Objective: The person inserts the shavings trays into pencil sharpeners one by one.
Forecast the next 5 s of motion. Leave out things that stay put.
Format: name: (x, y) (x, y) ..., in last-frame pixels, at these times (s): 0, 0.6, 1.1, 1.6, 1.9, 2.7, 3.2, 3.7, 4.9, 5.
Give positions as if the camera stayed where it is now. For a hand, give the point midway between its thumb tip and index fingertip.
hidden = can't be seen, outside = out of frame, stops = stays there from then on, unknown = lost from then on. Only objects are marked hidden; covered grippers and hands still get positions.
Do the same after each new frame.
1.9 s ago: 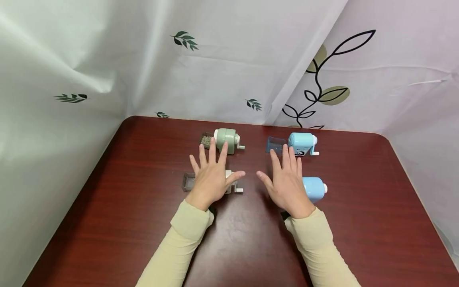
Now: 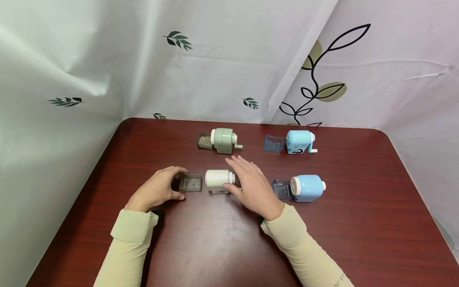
clear gray shavings tray: (191, 183) (191, 181) (195, 182) (200, 183) (202, 184) (205, 185) (205, 186) (206, 187) hidden hidden
left hand: (180, 186) (181, 183) (186, 184) (190, 186) (192, 186) (199, 186) (202, 186) (202, 184) (206, 186) (206, 186)

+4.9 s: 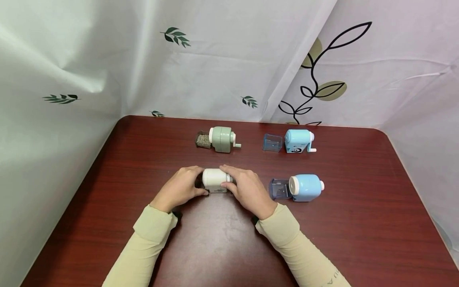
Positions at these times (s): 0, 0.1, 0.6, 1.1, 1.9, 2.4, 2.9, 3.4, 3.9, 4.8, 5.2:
left hand: (204, 185) (204, 185) (206, 185) (208, 184) (208, 184) (211, 177) (231, 167) (270, 183) (275, 190) (272, 191) (273, 194)
right hand: (216, 177) (216, 177) (216, 177) (216, 176) (216, 177) (232, 167) (280, 166) (300, 173) (305, 185) stops

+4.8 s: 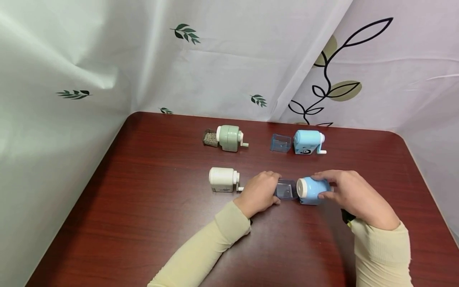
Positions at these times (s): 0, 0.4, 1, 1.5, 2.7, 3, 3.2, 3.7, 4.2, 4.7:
dark blue translucent shavings tray: (286, 189) (287, 192) (287, 193) (288, 194) (293, 193) stops
left hand: (279, 192) (280, 195) (280, 197) (280, 199) (286, 196) (287, 195) (288, 196) (292, 197) (294, 197) (296, 198)

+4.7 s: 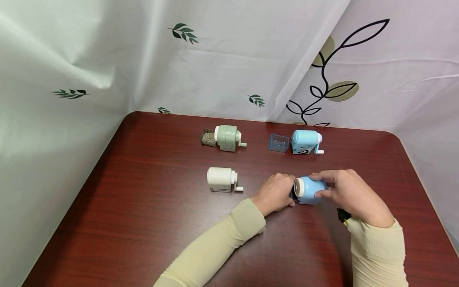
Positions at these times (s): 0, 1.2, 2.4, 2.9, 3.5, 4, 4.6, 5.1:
left hand: (294, 197) (297, 197) (299, 187) (261, 152) (208, 121) (196, 128) (203, 136) (203, 136)

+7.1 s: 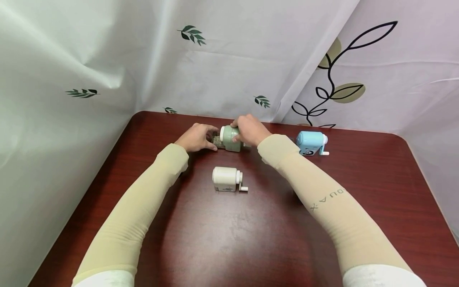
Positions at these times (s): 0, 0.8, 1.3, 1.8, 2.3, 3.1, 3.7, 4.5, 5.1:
left hand: (214, 139) (217, 140) (219, 140) (220, 140) (221, 142) (223, 140) stops

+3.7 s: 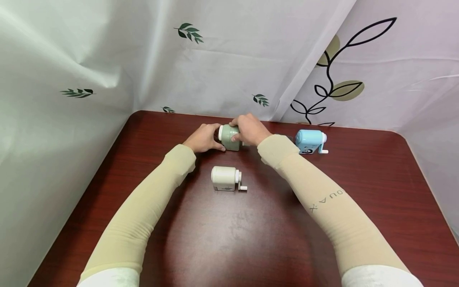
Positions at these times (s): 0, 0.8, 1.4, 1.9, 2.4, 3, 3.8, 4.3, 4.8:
left hand: (221, 139) (223, 137) (224, 138) (224, 137) (224, 138) (223, 133) (266, 122) (273, 136) (273, 146)
right hand: (227, 131) (227, 131) (227, 131) (227, 131) (227, 131) (232, 122) (302, 120) (306, 134) (308, 138)

